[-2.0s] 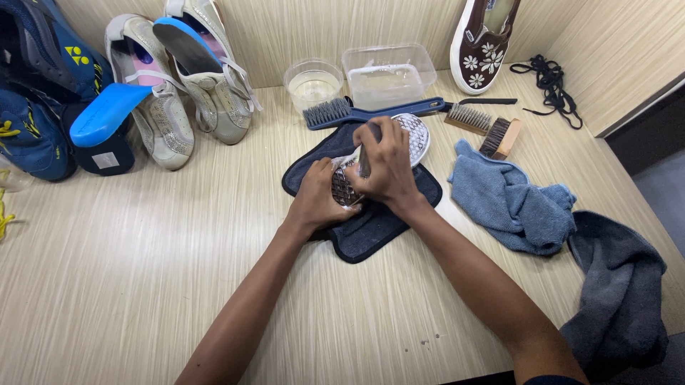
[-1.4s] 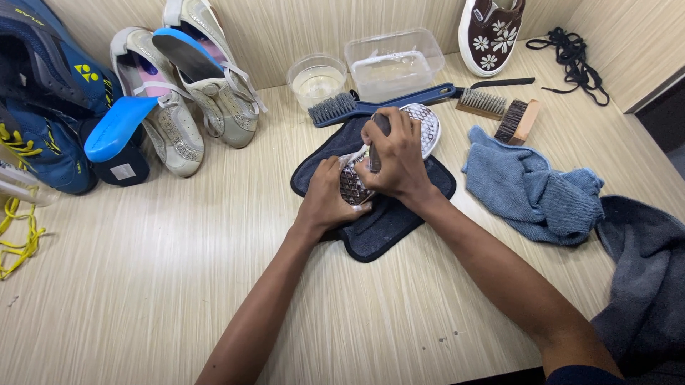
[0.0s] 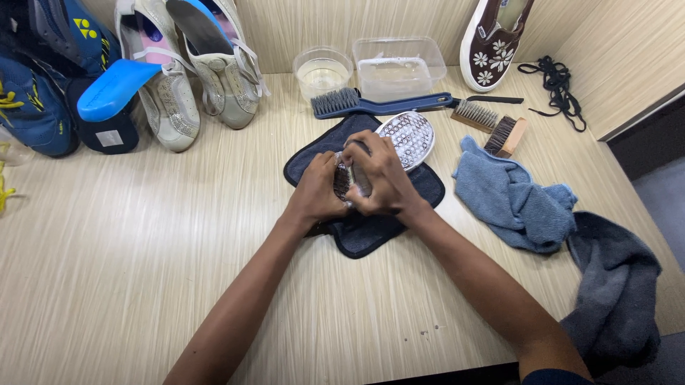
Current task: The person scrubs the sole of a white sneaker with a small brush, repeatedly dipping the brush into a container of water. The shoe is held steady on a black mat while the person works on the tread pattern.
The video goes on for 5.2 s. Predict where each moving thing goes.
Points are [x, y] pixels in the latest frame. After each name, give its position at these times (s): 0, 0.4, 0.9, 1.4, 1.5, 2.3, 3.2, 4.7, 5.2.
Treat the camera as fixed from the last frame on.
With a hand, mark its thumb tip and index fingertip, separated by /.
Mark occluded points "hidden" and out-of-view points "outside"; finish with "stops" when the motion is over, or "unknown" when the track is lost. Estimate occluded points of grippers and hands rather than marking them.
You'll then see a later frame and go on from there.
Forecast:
small dark wooden scrub brush: [361, 170] [379, 151] [361, 176] [426, 127] [403, 144] [429, 123] [430, 109] [389, 122] [356, 150]
left hand: [361, 204]/[349, 166] [366, 208]/[351, 163] [360, 208]/[349, 164] [353, 205]/[342, 159] [353, 205]/[343, 160] [363, 205]/[344, 152] [365, 198]/[347, 156] [370, 201]/[346, 158] [369, 200]/[345, 169]
right hand: [354, 187]/[353, 161] [364, 175]/[366, 150] [357, 189]/[356, 165] [403, 145]/[411, 130] [394, 157]/[396, 140] [412, 135]/[414, 123] [406, 120]/[412, 112] [365, 147]/[374, 134] [345, 166]/[352, 151]

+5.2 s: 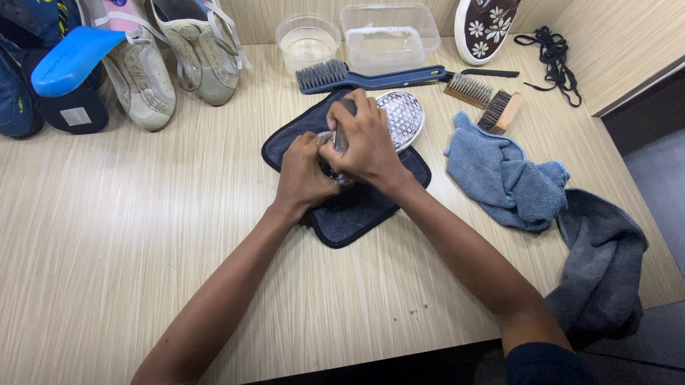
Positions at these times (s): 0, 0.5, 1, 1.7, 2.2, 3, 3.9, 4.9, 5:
sneaker with white patterned sole: [372, 136] [373, 135] [372, 134] [372, 133] [371, 137] [373, 135] [372, 126] [381, 124] [381, 125]
small dark wooden scrub brush: [344, 126] [352, 115] [362, 102] [350, 108] [368, 100] [360, 138] [394, 111] [383, 28] [382, 31]
left hand: [358, 179]/[332, 148] [358, 180]/[335, 143] [358, 179]/[334, 144] [358, 176]/[333, 152] [359, 178]/[335, 141] [353, 174]/[338, 142] [351, 172]/[350, 114] stops
right hand: [332, 144]/[339, 128] [335, 138]/[343, 122] [341, 125]/[350, 107] [335, 132]/[345, 115] [350, 117]/[362, 105] [347, 149]/[358, 132] [372, 145]/[383, 109] [382, 50]/[388, 26] [381, 52]/[388, 24]

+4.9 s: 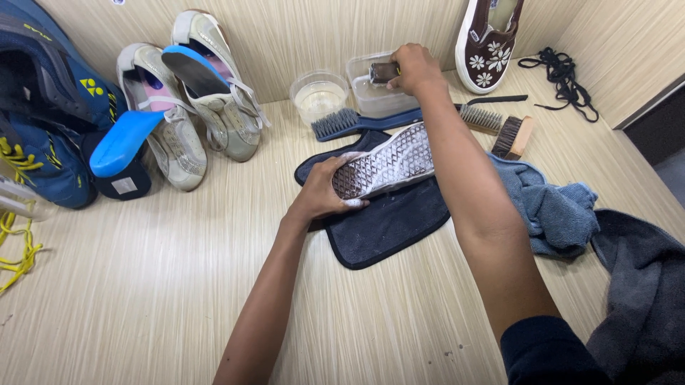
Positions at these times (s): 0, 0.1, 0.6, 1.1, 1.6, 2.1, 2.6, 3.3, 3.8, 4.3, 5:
small dark wooden scrub brush: [386, 73] [385, 75] [390, 52] [367, 161] [376, 160] [364, 175] [385, 140] [360, 171] [378, 146] [390, 143] [388, 174]
left hand: [369, 207]/[364, 155] [370, 207]/[364, 155] [368, 207]/[362, 155] [372, 206]/[359, 165] [369, 207]/[357, 173] [370, 209]/[355, 180] [382, 213]/[363, 170] [380, 212]/[365, 179] [381, 214]/[363, 178] [383, 215]/[366, 175] [378, 209]/[365, 181]
right hand: [387, 92]/[391, 70] [387, 93]/[391, 68] [380, 66]/[388, 46] [345, 183]/[360, 157] [360, 171]/[373, 166] [355, 185]/[359, 170] [364, 163]/[374, 151] [349, 179]/[355, 162] [360, 165]/[371, 150] [368, 160]/[385, 145] [369, 193]/[381, 174]

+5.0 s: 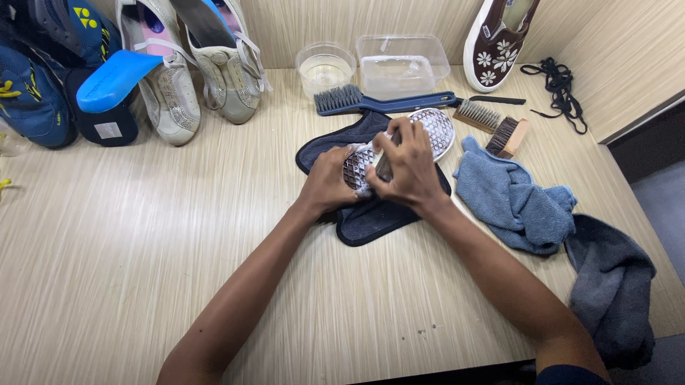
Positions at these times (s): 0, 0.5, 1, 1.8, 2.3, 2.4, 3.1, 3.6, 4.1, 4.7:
small dark wooden scrub brush: [389, 155] [405, 150] [391, 171] [399, 133] [383, 155] [398, 135] [391, 142] [404, 123] [406, 132] [391, 140]
left hand: [375, 189]/[364, 160] [380, 195]/[363, 158] [381, 192]/[363, 160] [379, 190]/[374, 149] [381, 190]/[364, 164] [384, 189]/[366, 164] [377, 190]/[372, 156] [383, 197]/[371, 144] [376, 208]/[371, 146] [375, 192]/[369, 158]
right hand: [367, 172]/[382, 154] [385, 170]/[396, 155] [379, 181]/[389, 166] [370, 147]/[389, 136] [368, 171]/[376, 155] [377, 154]/[387, 140] [373, 154]/[387, 145] [379, 132]/[397, 125] [379, 145]/[409, 119] [365, 147]/[386, 118]

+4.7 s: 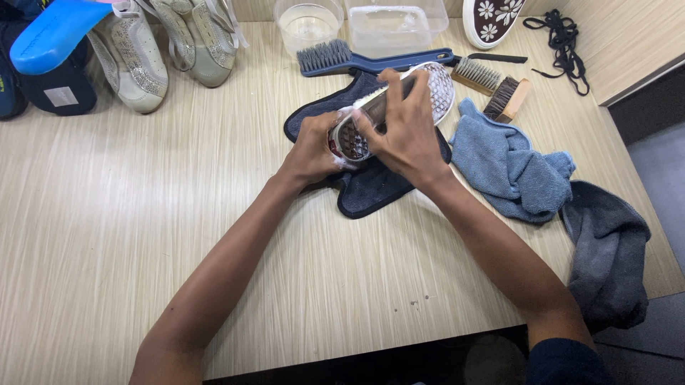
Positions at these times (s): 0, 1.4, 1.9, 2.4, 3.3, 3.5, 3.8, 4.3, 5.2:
small dark wooden scrub brush: [383, 102] outside [386, 3] outside [378, 105] [351, 137] [355, 132] [370, 137] [361, 144]
left hand: [366, 161]/[359, 124] [363, 163]/[363, 104] [361, 161]/[362, 104] [359, 161]/[360, 102] [360, 156]/[355, 121] [358, 154]/[351, 128] [353, 157]/[350, 127] [351, 160]/[348, 117] [348, 154]/[353, 109]
right hand: [355, 111]/[378, 77] outside [362, 9]/outside outside [360, 123]/[371, 111] [343, 141]/[353, 128] [344, 135]/[354, 123] [354, 152]/[363, 138] [350, 152]/[363, 137]

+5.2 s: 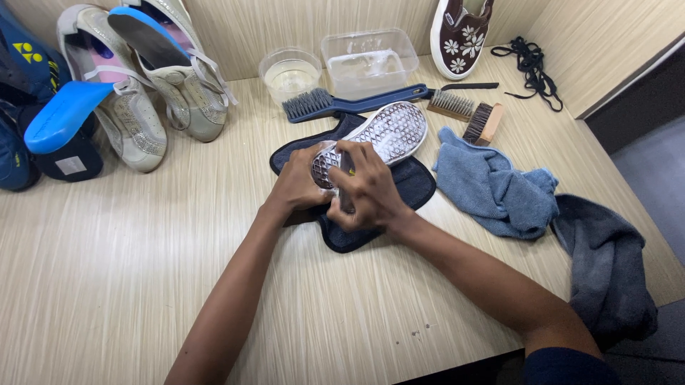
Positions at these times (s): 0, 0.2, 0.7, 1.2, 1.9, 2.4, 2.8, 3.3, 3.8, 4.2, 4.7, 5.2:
sneaker with white patterned sole: [370, 145] [369, 142] [371, 149] [372, 153] [374, 146] [377, 150] [380, 151] [385, 156] [383, 151] [386, 154] [388, 156] [381, 158]
small dark wooden scrub brush: [347, 181] [375, 144] [384, 136] [341, 186] [356, 140] [349, 153] [340, 148] [350, 136] [357, 148] [333, 159] [349, 132] [337, 135]
left hand: [337, 191]/[338, 148] [338, 191]/[341, 145] [341, 197]/[338, 152] [340, 196]/[332, 154] [343, 193]/[347, 147] [348, 197]/[352, 162] [352, 197]/[347, 172] [352, 199]/[351, 178] [350, 194]/[352, 170] [347, 191]/[343, 169] [346, 198]/[340, 170] [352, 205]/[355, 166]
right hand: [337, 190]/[348, 174] [352, 170]/[364, 157] [362, 161]/[375, 148] [336, 200]/[340, 182] [334, 172]/[343, 152] [337, 179]/[341, 158] [329, 181]/[332, 162] [332, 173]/[336, 154] [343, 182]/[348, 160] [319, 191]/[323, 166] [323, 167]/[335, 146] [326, 163]/[333, 146]

